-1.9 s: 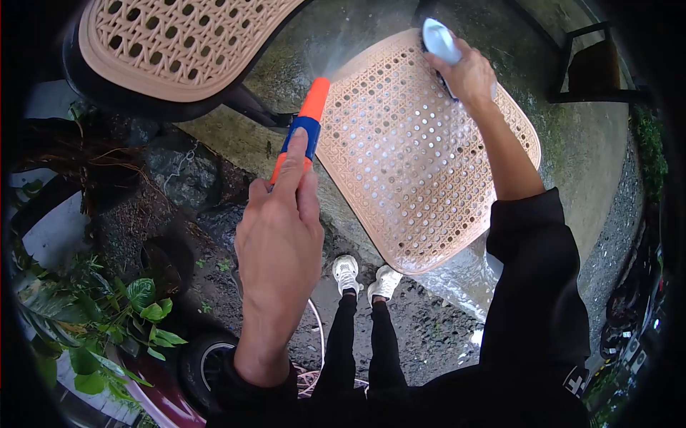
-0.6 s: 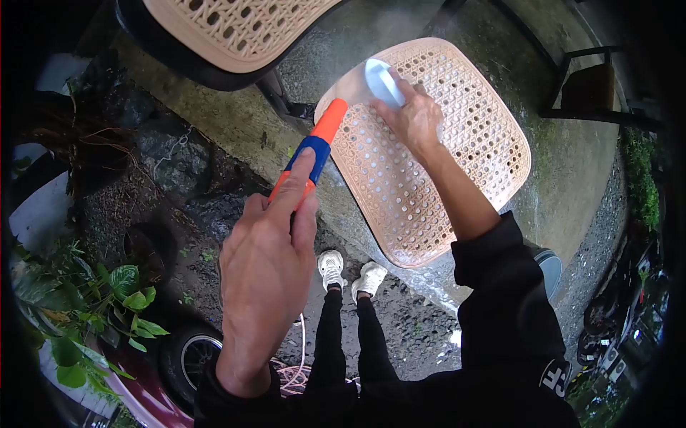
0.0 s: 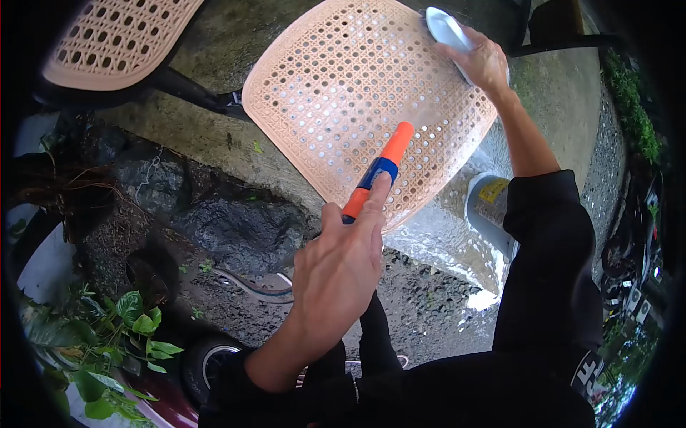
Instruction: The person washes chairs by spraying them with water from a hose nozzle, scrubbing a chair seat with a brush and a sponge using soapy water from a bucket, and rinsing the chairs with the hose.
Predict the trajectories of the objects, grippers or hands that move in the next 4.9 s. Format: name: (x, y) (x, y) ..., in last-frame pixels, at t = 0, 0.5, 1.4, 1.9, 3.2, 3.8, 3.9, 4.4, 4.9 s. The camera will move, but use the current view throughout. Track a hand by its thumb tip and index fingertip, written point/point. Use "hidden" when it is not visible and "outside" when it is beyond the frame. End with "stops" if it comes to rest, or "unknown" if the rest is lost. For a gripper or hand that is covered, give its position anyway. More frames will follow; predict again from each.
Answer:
orange and blue hose nozzle: (379, 174) (410, 224) (476, 262) (469, 269) (284, 187) stops
white scrub brush with blue bristles: (454, 40) (508, 188) (537, 215) (528, 205) hidden hidden hidden hidden hidden
yellow and green sponge: hidden hidden hidden hidden (475, 145) (495, 113) (466, 119) (471, 140) (457, 151)
left hand: (376, 224)/(376, 183) (399, 277)/(415, 235) (465, 287)/(472, 263) (467, 291)/(460, 274) (320, 160)/(301, 181) stops
right hand: (443, 53)/(461, 30) (513, 178)/(519, 182) (554, 235)/(546, 230) (494, 240)/(493, 238) (470, 161)/(472, 152) (498, 126)/(501, 101) (467, 132)/(468, 102) (473, 151)/(479, 134) (457, 155)/(468, 143)

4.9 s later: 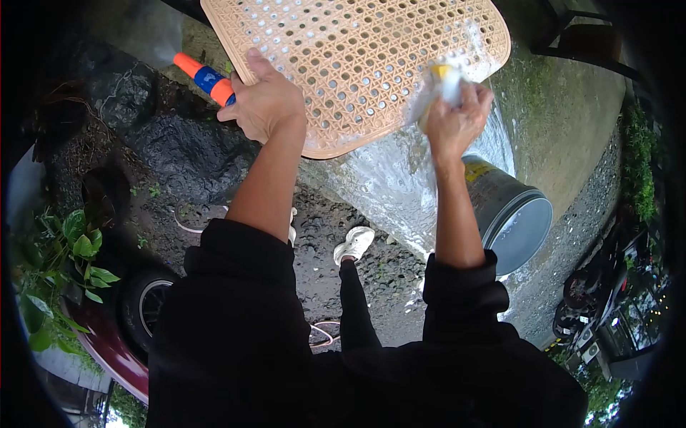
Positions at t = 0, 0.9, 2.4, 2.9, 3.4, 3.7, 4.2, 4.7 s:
orange and blue hose nozzle: (209, 81) (209, 75) (209, 71) (208, 71) (208, 70) (209, 66) stops
yellow and green sponge: (442, 86) (433, 112) (489, 60) (420, 29) (467, 140) hidden hidden hidden
right hand: (440, 89)/(458, 81) (450, 96)/(459, 96) (479, 60)/(493, 36) (404, 35)/(417, 21) (474, 122)/(471, 122) (384, 75)/(377, 70) (379, 83)/(374, 79) (402, 73)/(400, 70)

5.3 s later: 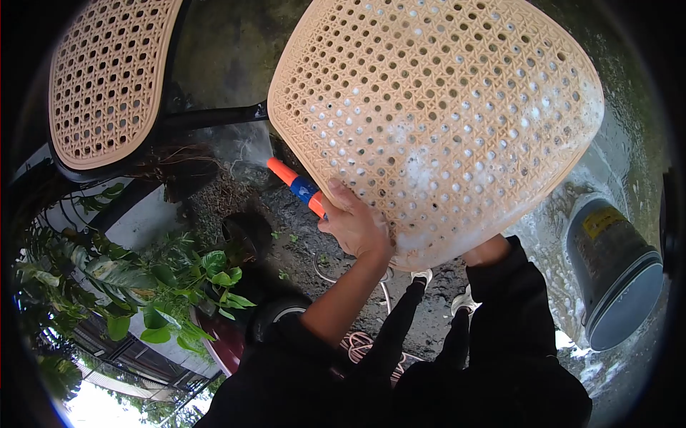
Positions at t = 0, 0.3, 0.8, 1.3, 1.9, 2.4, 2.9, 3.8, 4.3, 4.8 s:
orange and blue hose nozzle: (303, 189) (302, 190) (301, 192) (300, 196) (390, 365) (485, 393) (516, 378) (428, 385) (353, 371) (413, 316)
yellow and green sponge: hidden hidden (442, 243) hidden (623, 353) (629, 358) (629, 358) (629, 358) hidden hidden
left hand: (330, 181)/(324, 188) (329, 179)/(330, 187) (329, 176)/(328, 192) (329, 184)/(328, 191) (381, 388)/(371, 371) (467, 413)/(472, 408) (492, 404)/(504, 397) (421, 407)/(402, 402) (356, 390)/(331, 382) (391, 341)/(391, 322)
right hand: (475, 173)/(475, 162) (523, 176)/(527, 168) (452, 233)/(465, 224) (647, 203)/(651, 215) (605, 286)/(613, 279) (591, 255)/(597, 247) (597, 247)/(600, 241) (616, 253)/(614, 248) (620, 253)/(617, 245) (646, 310)/(648, 313)

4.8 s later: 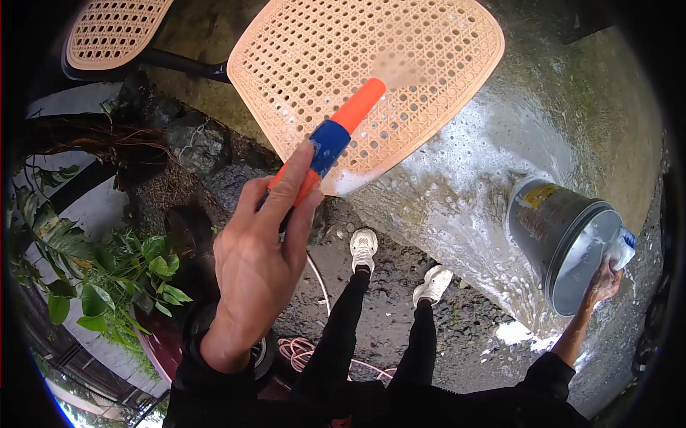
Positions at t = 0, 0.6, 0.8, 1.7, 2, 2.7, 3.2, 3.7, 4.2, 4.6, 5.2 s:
orange and blue hose nozzle: (325, 147) (214, 134) (195, 148) (187, 181) (191, 179) (208, 131) (201, 155) (178, 185) (191, 268) (203, 228) (187, 197)
white scrub brush with blue bristles: (621, 249) (453, 58) (450, 51) (426, 69) (411, 63) (418, 67) (405, 99) (386, 110) (402, 72) (388, 68) (407, 66)
left hand: (306, 194)/(303, 147) (208, 165)/(196, 140) (191, 177)/(180, 156) (184, 206)/(173, 187) (190, 209)/(180, 183) (212, 160)/(205, 135) (207, 183)/(194, 157) (179, 201)/(171, 186) (192, 271)/(186, 268) (205, 245)/(198, 231) (188, 212)/(180, 199)
right hand: (610, 255)/(613, 260) (462, 42)/(478, 38) (439, 45)/(461, 30) (408, 59)/(443, 44) (399, 58)/(440, 42) (417, 64)/(440, 26) (407, 102)/(422, 61) (388, 110)/(416, 75) (407, 79)/(437, 48) (403, 81)/(438, 62) (423, 100)/(452, 61)

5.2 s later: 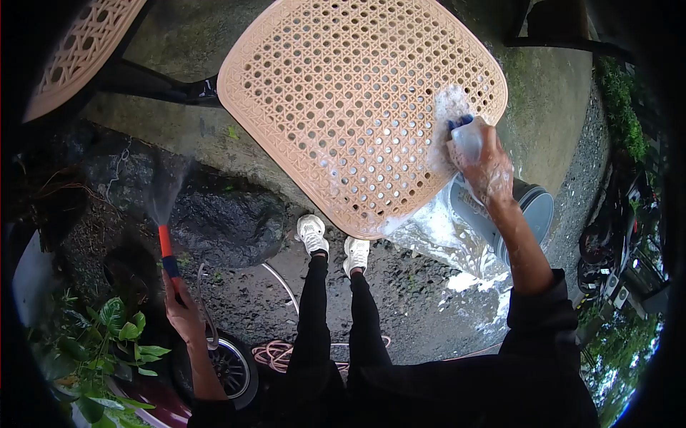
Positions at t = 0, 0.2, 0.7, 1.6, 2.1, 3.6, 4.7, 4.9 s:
orange and blue hose nozzle: (170, 265) (168, 265) (169, 264) (299, 189) (248, 169) (300, 237) (306, 237) (303, 232)
white scrub brush with blue bristles: (468, 144) (472, 157) (451, 170) (459, 143) (455, 147) (436, 147) (423, 87) (419, 145)
left hand: (180, 284)/(163, 270) (177, 282)/(161, 269) (177, 282)/(162, 269) (292, 243)/(286, 195) (255, 227)/(229, 175) (307, 284)/(288, 246) (313, 280)/(292, 242) (311, 275)/(288, 237)
right hand: (454, 156)/(477, 124) (458, 162)/(481, 136) (441, 179)/(462, 143) (445, 149)/(471, 123) (445, 155)/(467, 120) (418, 159)/(450, 125) (412, 99)/(439, 70) (414, 167)/(430, 125)

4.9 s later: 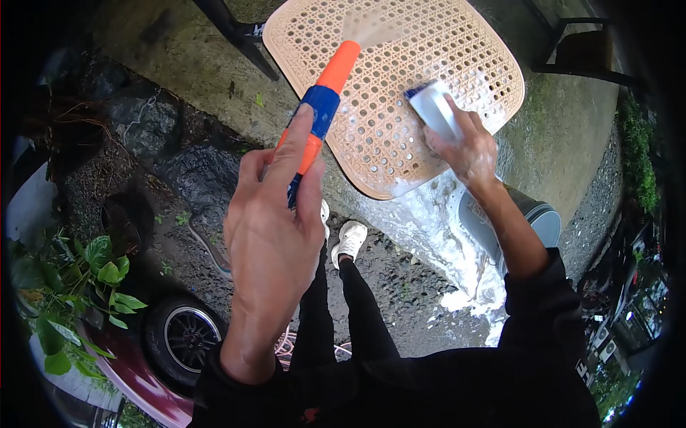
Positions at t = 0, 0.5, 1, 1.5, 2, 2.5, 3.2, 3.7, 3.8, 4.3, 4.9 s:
orange and blue hose nozzle: (316, 112) (279, 89) (255, 78) (254, 71) (240, 42) (265, 42) (282, 5) (259, 12) (249, 9) (212, 19) (322, 30)
white scrub brush with blue bristles: (436, 111) (443, 51) (440, 73) (418, 40) (405, 71) (386, 47) (388, 70) (372, 23) (366, 48) (320, 8) (380, 22)
left hand: (312, 165)/(301, 116) (279, 139)/(260, 99) (253, 121)/(236, 83) (253, 115)/(236, 84) (229, 84)/(224, 49) (243, 80)/(247, 49) (258, 45)/(262, 4) (238, 42)/(237, 10) (233, 35)/(228, 9) (190, 50)/(187, 28) (300, 87)/(292, 21)
right hand: (429, 132)/(448, 95) (429, 62)/(456, 42) (430, 86)/(446, 62) (404, 48)/(434, 32) (395, 85)/(418, 59) (369, 57)/(403, 41) (371, 81)/(400, 56) (356, 37)/(389, 25) (354, 58)/(387, 37) (305, 30)/(328, 2) (370, 35)/(395, 21)

